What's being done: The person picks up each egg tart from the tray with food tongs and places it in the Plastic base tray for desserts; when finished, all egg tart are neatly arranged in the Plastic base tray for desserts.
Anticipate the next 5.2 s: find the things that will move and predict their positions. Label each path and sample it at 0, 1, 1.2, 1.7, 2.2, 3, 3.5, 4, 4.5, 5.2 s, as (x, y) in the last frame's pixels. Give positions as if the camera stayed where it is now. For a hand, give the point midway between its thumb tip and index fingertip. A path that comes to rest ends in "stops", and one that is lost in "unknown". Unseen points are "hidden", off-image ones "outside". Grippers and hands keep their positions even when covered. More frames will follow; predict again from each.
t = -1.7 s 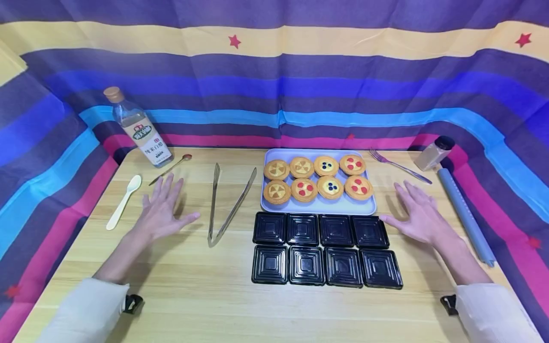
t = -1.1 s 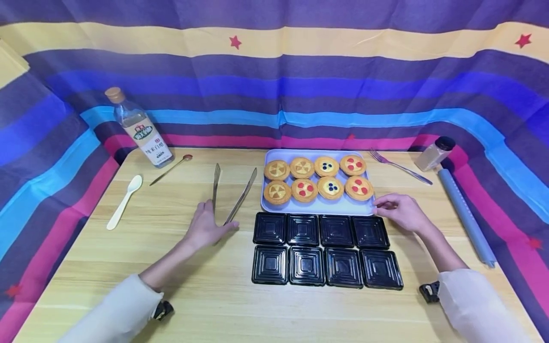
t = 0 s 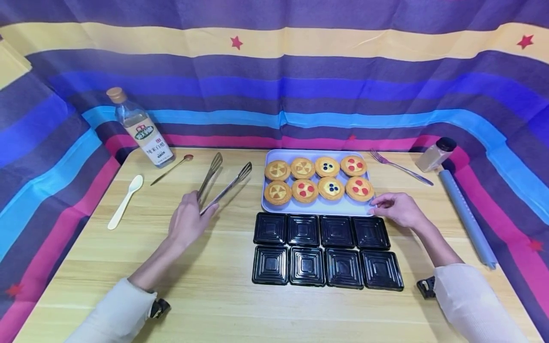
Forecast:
metal food tongs: (219, 186) (247, 199) (247, 199) (248, 200) (246, 198) (238, 228) (237, 231) (244, 228) (273, 201) (278, 197)
egg tart with yellow wedges: (277, 193) (277, 193) (277, 193) (277, 194) (276, 193) (272, 222) stops
left hand: (205, 203) (228, 207) (229, 208) (231, 208) (227, 206) (216, 235) (216, 239) (224, 233) (251, 209) (261, 203)

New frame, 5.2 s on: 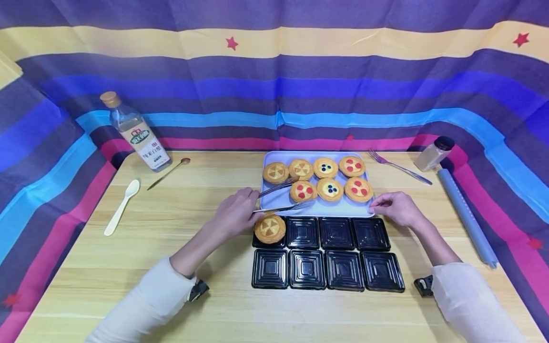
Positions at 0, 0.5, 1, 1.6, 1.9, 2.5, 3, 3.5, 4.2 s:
metal food tongs: (277, 199) (277, 199) (276, 200) (276, 227) (274, 235) (275, 234) (281, 228) (302, 202) (308, 195)
egg tart with red berries: (303, 192) (303, 192) (302, 193) (307, 220) (305, 230) stops
left hand: (260, 206) (259, 205) (254, 209) (250, 233) (250, 241) (251, 241) (259, 234) (281, 209) (291, 203)

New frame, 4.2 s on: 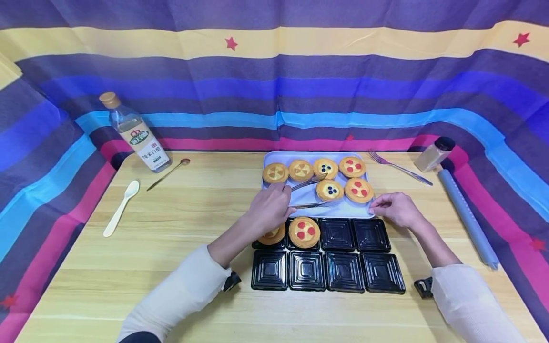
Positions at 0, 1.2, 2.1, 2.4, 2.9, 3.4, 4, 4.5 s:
metal food tongs: (307, 195) (306, 196) (312, 230) (312, 231) (314, 232) (324, 207) (334, 193) (337, 194)
egg tart with blueberries: (329, 191) (330, 190) (341, 229) stops
left hand: (290, 204) (287, 205) (292, 237) (291, 238) (294, 239) (305, 216) (318, 201) (321, 202)

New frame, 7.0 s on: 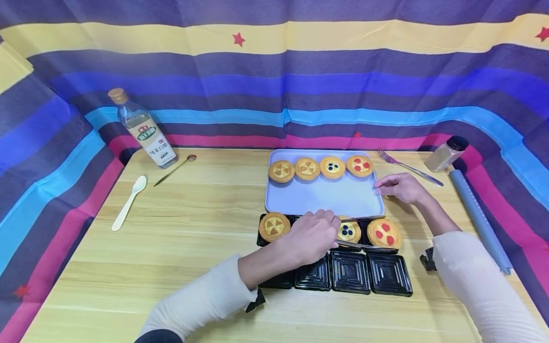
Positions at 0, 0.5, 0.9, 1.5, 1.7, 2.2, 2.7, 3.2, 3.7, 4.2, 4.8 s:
metal food tongs: (354, 233) (354, 232) (339, 224) (276, 189) (260, 183) (254, 176) (255, 175) (254, 175) (251, 180) (244, 209) (231, 252)
egg tart with yellow wedges: (281, 171) (281, 171) (281, 171) (281, 171) (281, 171) (281, 171) (281, 171) (282, 173) (280, 176) (280, 206) (277, 257)
left hand: (336, 237) (336, 237) (319, 230) (258, 194) (241, 187) (235, 180) (235, 178) (234, 179) (228, 184) (217, 214) (209, 253)

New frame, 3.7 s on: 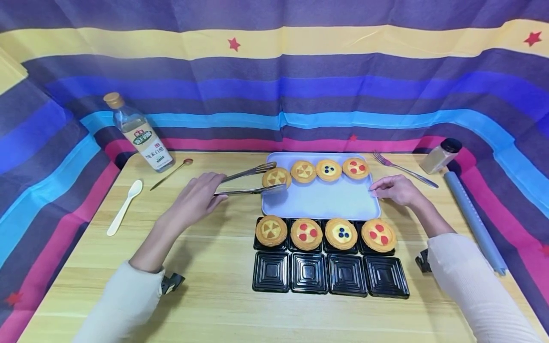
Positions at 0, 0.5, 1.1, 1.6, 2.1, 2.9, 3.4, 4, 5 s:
metal food tongs: (247, 183) (241, 212) (227, 255) (230, 266) (230, 265) (257, 213) (270, 176) (279, 174) (277, 175)
egg tart with yellow wedges: (276, 179) (277, 208) (273, 260) (272, 272) stops
left hand: (224, 187) (213, 217) (206, 257) (209, 267) (208, 266) (232, 214) (252, 180) (264, 176) (258, 178)

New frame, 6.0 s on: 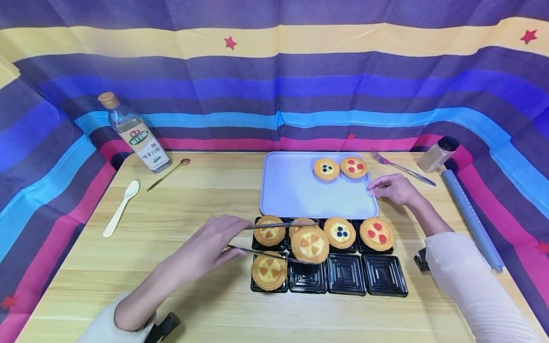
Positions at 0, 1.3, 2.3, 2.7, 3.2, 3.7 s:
metal food tongs: (270, 240) (272, 264) (298, 175) (300, 170) stops
egg tart with yellow wedges: (310, 245) (309, 272) stops
left hand: (247, 242) (251, 262) (280, 179) (284, 176) stops

